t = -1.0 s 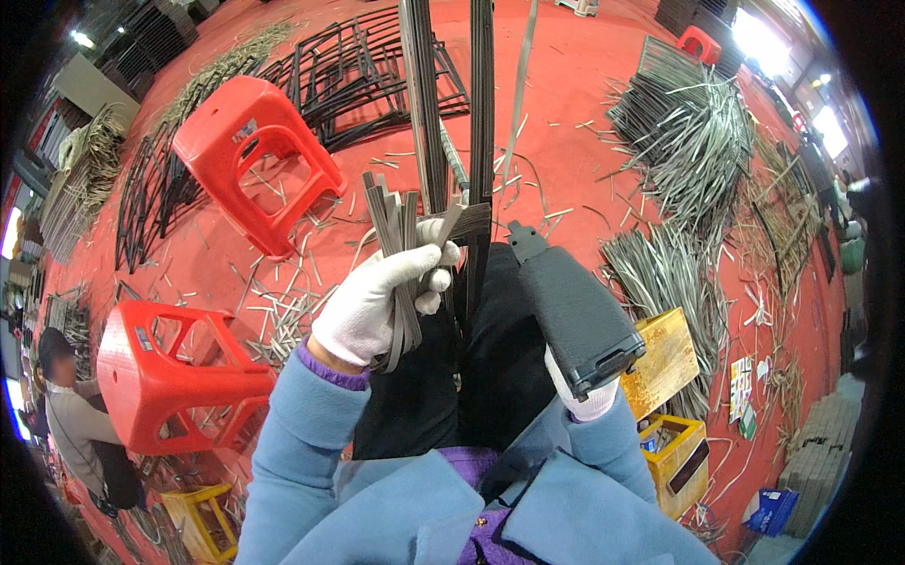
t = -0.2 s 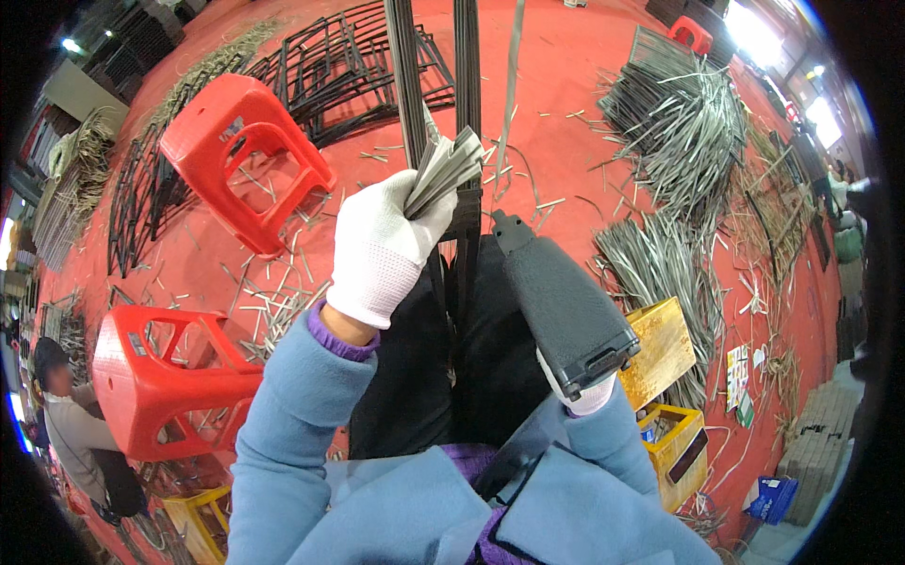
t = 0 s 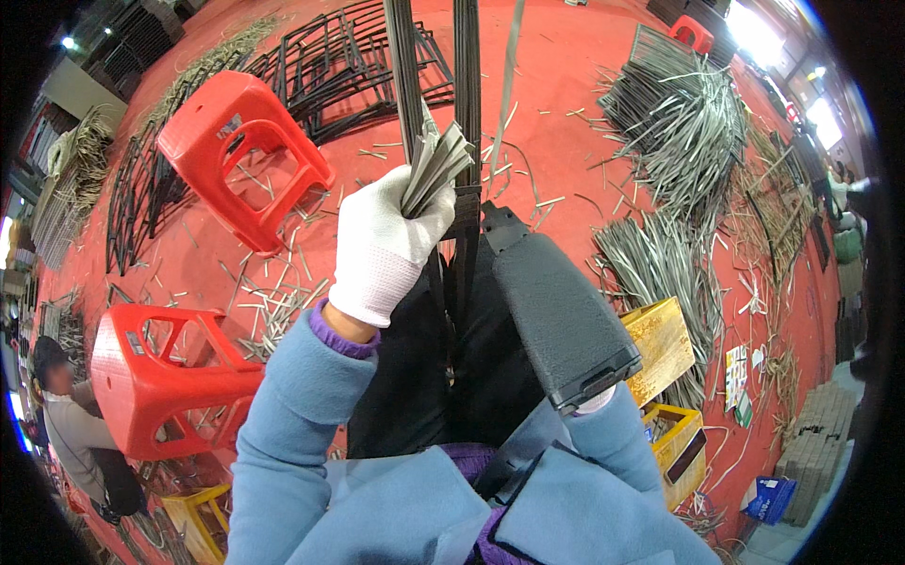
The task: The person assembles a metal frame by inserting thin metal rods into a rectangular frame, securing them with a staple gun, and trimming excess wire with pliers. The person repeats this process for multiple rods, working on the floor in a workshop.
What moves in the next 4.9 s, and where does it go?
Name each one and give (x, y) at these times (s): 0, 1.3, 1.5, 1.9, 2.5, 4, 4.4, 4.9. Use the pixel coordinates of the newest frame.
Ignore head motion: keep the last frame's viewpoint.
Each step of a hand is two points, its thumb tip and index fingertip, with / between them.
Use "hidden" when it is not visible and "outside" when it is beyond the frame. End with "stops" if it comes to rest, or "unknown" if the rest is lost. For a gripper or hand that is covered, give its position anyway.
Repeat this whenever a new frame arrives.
dark grey staple gun: (560, 308) (552, 291) (552, 292) (556, 292) (547, 294) (429, 399) stops
bundle of short grey-brown rattan strips: (428, 181) (358, 224) (359, 214) (417, 173) (430, 174) (371, 263) (419, 297) (385, 283)
left hand: (446, 194)/(440, 180) (405, 223)/(417, 209) (412, 214)/(415, 206) (439, 186)/(432, 171) (436, 187)/(433, 162) (426, 294)/(431, 302) (467, 335)/(467, 330) (427, 290)/(441, 294)
right hand: (552, 333)/(540, 294) (535, 328)/(523, 290) (537, 327)/(524, 292) (527, 334)/(524, 297) (535, 316)/(523, 267) (450, 357)/(460, 296) (454, 308)/(458, 280) (481, 276)/(471, 255)

